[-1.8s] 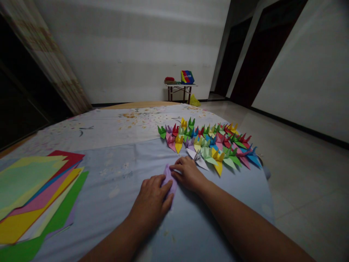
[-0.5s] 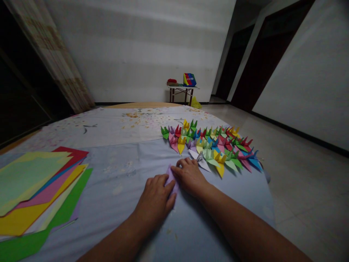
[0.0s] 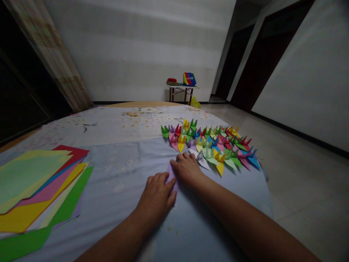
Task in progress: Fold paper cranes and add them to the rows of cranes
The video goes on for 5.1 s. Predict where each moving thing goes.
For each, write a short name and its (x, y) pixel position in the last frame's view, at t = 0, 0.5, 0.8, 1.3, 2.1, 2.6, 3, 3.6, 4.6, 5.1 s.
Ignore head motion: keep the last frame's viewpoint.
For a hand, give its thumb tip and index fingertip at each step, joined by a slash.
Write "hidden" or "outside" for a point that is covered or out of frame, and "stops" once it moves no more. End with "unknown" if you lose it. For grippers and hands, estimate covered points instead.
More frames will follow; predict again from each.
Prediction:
left hand: (175, 192)/(177, 181) (174, 193)/(176, 181) (173, 193)/(176, 181) (173, 192)/(177, 180) (174, 192)/(173, 176) (174, 192)/(174, 176) (175, 192)/(173, 176) (171, 189)/(173, 175) (170, 203)/(170, 184) (170, 202)/(173, 186)
right hand: (174, 168)/(173, 164) (174, 169)/(172, 166) (174, 167)/(175, 168) (175, 172)/(179, 173) (175, 171)/(178, 173) (177, 170)/(179, 172) (177, 171)/(178, 173) (177, 171)/(178, 173) (175, 177)/(177, 173) (175, 177)/(177, 173)

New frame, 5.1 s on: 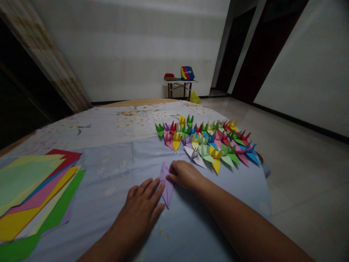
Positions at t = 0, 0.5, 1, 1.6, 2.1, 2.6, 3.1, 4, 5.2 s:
lavender folded origami paper: (166, 183) (166, 184) (161, 181) (157, 176) (158, 178) (158, 177) (157, 177) (159, 183) (166, 186)
left hand: (162, 204)/(166, 186) (157, 187)/(160, 184) (157, 181)/(158, 175) (157, 185)/(160, 173) (156, 182)/(156, 174) (156, 183)/(157, 176) (155, 181)/(155, 174) (153, 177)/(150, 177) (163, 197)/(166, 184)
right hand: (168, 178)/(171, 173) (162, 175)/(168, 178) (160, 176)/(164, 178) (154, 178)/(158, 183) (156, 176)/(163, 181) (154, 175)/(162, 181) (155, 174)/(161, 180) (164, 165)/(168, 158) (171, 181)/(167, 176)

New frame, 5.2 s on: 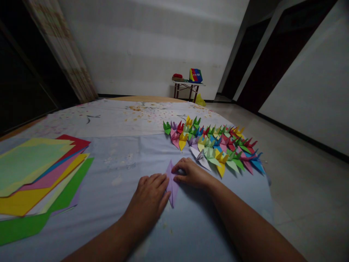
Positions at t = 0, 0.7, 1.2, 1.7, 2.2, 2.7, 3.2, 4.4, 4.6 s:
left hand: (169, 192)/(172, 181) (169, 194)/(169, 177) (169, 195)/(173, 183) (170, 195)/(174, 183) (169, 196)/(174, 184) (170, 196)/(174, 184) (169, 196)/(173, 184) (169, 211)/(175, 191) (165, 227)/(174, 204)
right hand: (176, 179)/(173, 173) (175, 190)/(172, 173) (175, 190)/(172, 173) (170, 170)/(175, 164) (168, 164)/(174, 163) (172, 158)/(177, 161) (168, 165)/(176, 166) stops

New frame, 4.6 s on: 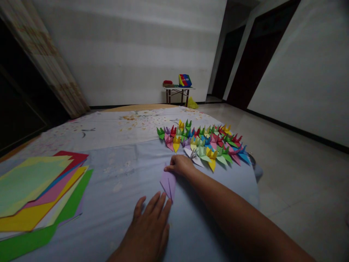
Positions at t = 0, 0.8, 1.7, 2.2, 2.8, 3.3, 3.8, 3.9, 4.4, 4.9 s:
left hand: (165, 222)/(173, 201) (170, 213)/(172, 199) (170, 203)/(175, 188) (169, 205)/(176, 190) (172, 206)/(175, 191) (172, 207)/(175, 190) (174, 207)/(178, 187) (174, 208)/(178, 188) (175, 208)/(178, 187) (178, 225)/(180, 197)
right hand: (164, 170)/(172, 167) (164, 169)/(172, 166) (170, 180)/(176, 170) (170, 180)/(175, 170) (167, 170)/(173, 168) (165, 167)/(172, 166) (166, 165)/(171, 165) (166, 164)/(171, 163) (165, 174)/(173, 168) (165, 167)/(173, 166)

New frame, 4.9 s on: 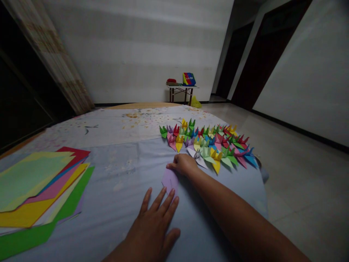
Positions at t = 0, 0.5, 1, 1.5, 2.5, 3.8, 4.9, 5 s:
lavender folded origami paper: (170, 180) (170, 183) (165, 180) stops
left hand: (180, 229)/(183, 200) (173, 210)/(175, 193) (155, 188)/(161, 187) (161, 190)/(164, 190) (162, 185)/(161, 188) (160, 197)/(164, 190) (163, 196)/(166, 185) (163, 196)/(165, 186)
right hand: (167, 166)/(175, 166) (168, 170)/(170, 166) (172, 177)/(171, 171) (169, 191)/(167, 185) (168, 183)/(170, 184) (167, 183)/(172, 181) (169, 182)/(173, 179) (171, 181)/(174, 179)

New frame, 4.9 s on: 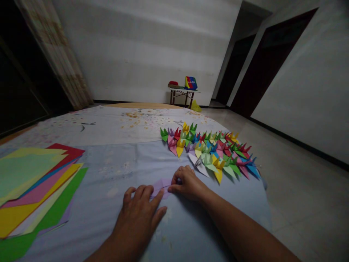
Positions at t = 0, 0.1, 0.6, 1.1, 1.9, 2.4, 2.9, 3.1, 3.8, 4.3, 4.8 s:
left hand: (162, 206)/(165, 193) (162, 206)/(164, 194) (162, 200)/(159, 190) (165, 205)/(164, 199) (156, 200)/(160, 196) (158, 196)/(161, 195) (159, 195)/(159, 196) (159, 193)/(159, 194) (158, 198)/(163, 192) (159, 204)/(163, 193) (157, 203)/(160, 199)
right hand: (168, 190)/(173, 186) (170, 189)/(174, 186) (172, 191)/(172, 188) (168, 188)/(160, 183) (175, 191)/(162, 189) (165, 199)/(164, 192) (165, 192)/(166, 192) (166, 190)/(168, 191) (164, 189)/(168, 190) (163, 189)/(169, 187) (169, 187)/(173, 186)

